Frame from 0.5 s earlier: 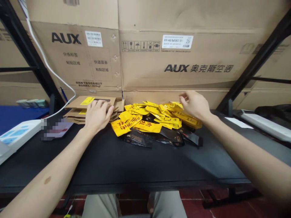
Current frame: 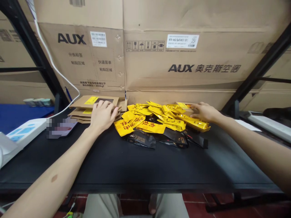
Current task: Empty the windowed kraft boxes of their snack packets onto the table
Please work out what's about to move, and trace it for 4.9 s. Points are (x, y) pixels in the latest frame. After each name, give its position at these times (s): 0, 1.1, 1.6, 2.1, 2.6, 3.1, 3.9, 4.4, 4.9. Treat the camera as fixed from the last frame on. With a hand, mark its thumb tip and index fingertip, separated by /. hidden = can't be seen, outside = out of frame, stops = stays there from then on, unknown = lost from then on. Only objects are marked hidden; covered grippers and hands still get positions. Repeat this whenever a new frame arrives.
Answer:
windowed kraft box with yellow label: (193, 107) (161, 88) (134, 109) (133, 111) (133, 113) (132, 113) (127, 110) (137, 113) (143, 110)
bunch of orange-yellow snack packets: hidden (162, 86) (135, 109) (135, 112) (134, 114) (133, 114) (130, 110) (138, 115) (144, 111)
left hand: (117, 108)/(116, 109) (122, 103)/(122, 101) (126, 106)/(125, 100) (121, 102)/(124, 101) (120, 100)/(123, 102) (120, 99)/(123, 102) (115, 97)/(114, 98) (125, 101)/(123, 101) (130, 110)/(127, 103)
right hand: (190, 115)/(190, 107) (159, 103)/(158, 93) (140, 120)/(139, 108) (155, 110)/(153, 101) (156, 109)/(154, 101) (162, 107)/(160, 98) (151, 113)/(149, 103) (148, 112)/(152, 113) (156, 106)/(159, 108)

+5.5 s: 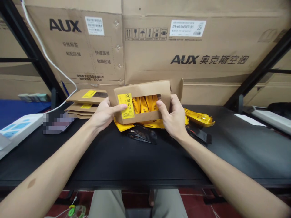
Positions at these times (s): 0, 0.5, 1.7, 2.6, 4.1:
windowed kraft box with yellow label: (144, 102) (147, 100) (149, 99) (160, 78) (185, 38)
bunch of orange-yellow snack packets: (145, 104) (149, 103) (150, 101) (158, 75) (150, 93)
left hand: (129, 105)/(125, 96) (126, 98)/(126, 97) (121, 96)/(125, 86) (121, 94)/(122, 93) (125, 103)/(125, 101)
right hand: (158, 100)/(161, 102) (160, 98)/(163, 101) (164, 97)/(166, 100) (164, 65)/(176, 67) (189, 20)/(198, 39)

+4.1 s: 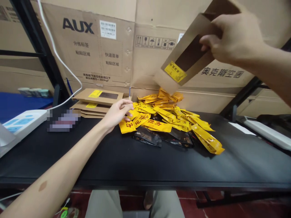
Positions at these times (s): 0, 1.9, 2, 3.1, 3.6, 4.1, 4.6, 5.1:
windowed kraft box with yellow label: (193, 51) (147, 97) (147, 97) (103, 82) (104, 91) (102, 97) (102, 104) (103, 106)
left hand: (133, 105)/(133, 104) (131, 101)/(129, 86) (131, 101)/(128, 86) (99, 87)/(88, 81) (92, 90)/(63, 81) (114, 106)/(114, 101) (113, 116)/(114, 111) (112, 117)/(116, 115)
right hand: (200, 38)/(205, 54) (165, 104)/(180, 86) (164, 104)/(177, 87) (166, 105)/(165, 96) (162, 107)/(159, 103) (160, 108)/(156, 106) (158, 109)/(154, 108) (156, 110)/(152, 110)

